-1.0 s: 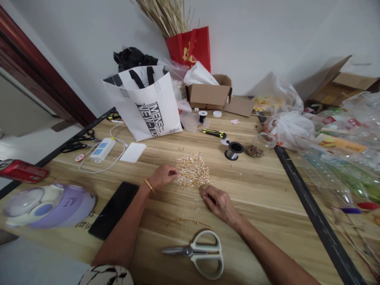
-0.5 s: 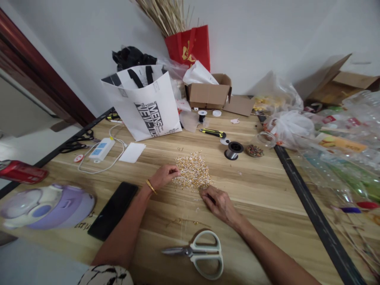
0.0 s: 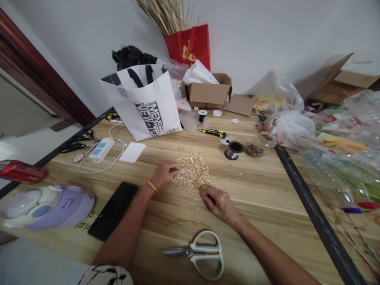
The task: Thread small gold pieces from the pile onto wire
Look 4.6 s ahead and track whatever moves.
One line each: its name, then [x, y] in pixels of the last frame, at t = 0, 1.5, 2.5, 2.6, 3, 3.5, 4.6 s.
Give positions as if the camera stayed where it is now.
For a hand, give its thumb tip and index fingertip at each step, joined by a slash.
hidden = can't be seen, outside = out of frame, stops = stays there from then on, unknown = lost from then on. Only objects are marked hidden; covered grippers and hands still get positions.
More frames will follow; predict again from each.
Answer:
left hand: [179, 172]/[180, 173] [176, 172]/[176, 172] [178, 178]/[178, 180] [178, 180]/[179, 181] [173, 171]/[176, 171] stops

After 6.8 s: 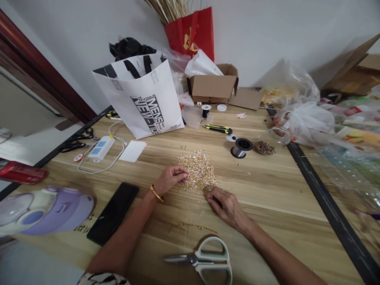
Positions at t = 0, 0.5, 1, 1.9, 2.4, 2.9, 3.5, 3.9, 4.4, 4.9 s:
left hand: [189, 176]/[188, 175] [191, 179]/[190, 177] [190, 173]/[191, 173] [206, 193]/[206, 189] [209, 193]/[207, 192] [208, 190]/[206, 192] [210, 193]/[211, 184] [210, 194]/[213, 186] [211, 194]/[214, 188] [205, 192]/[208, 194]
right hand: [210, 199]/[210, 204] [210, 198]/[209, 203] [210, 199]/[209, 203] [212, 199]/[210, 202] [212, 198]/[211, 200] [211, 197]/[211, 199] [211, 196]/[210, 196] [211, 196]/[211, 196] [213, 195]/[213, 198] [214, 194]/[213, 198]

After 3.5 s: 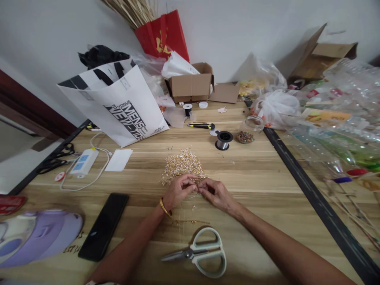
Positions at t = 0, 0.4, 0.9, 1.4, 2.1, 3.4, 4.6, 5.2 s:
left hand: [198, 188]/[199, 179] [198, 189]/[201, 181] [199, 189]/[202, 182] [194, 188]/[197, 190] [193, 190]/[197, 188] [196, 187]/[196, 190] [197, 188]/[198, 192] [197, 189]/[199, 193]

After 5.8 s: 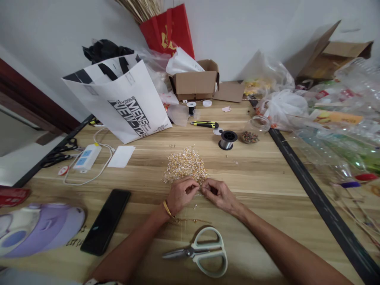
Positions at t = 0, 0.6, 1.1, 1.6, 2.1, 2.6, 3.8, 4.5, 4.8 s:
right hand: [203, 190]/[204, 194] [203, 191]/[204, 193] [202, 189]/[203, 190] [203, 188]/[201, 187] [203, 188]/[201, 189] [203, 187]/[203, 190] [208, 184]/[207, 186] [219, 183]/[214, 180] [219, 191]/[215, 191]

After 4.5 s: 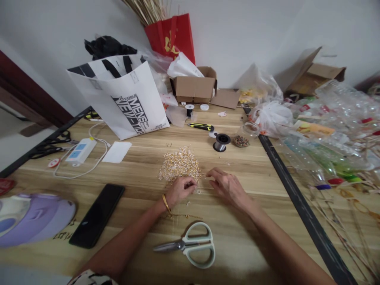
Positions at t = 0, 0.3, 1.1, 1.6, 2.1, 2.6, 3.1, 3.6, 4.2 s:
right hand: [212, 182]/[207, 179] [211, 189]/[207, 190] [213, 188]/[208, 190] [213, 187]/[210, 191] [208, 190]/[205, 192] [206, 190]/[207, 192] [206, 192]/[207, 196] [203, 192]/[201, 193] [206, 195]/[205, 198]

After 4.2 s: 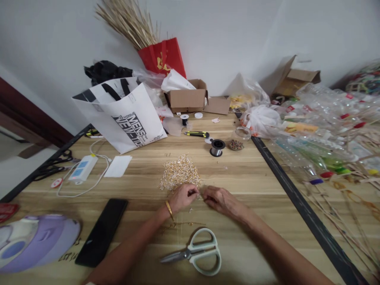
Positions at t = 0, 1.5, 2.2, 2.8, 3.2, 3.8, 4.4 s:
left hand: [199, 195]/[199, 198] [201, 197]/[204, 188] [203, 195]/[201, 195] [203, 191]/[199, 191] [204, 192]/[200, 193] [204, 195]/[201, 196] [203, 198]/[204, 199]
right hand: [208, 200]/[206, 203] [205, 195]/[200, 196] [205, 199]/[205, 200] [205, 200]/[205, 201] [206, 199]/[207, 201] stops

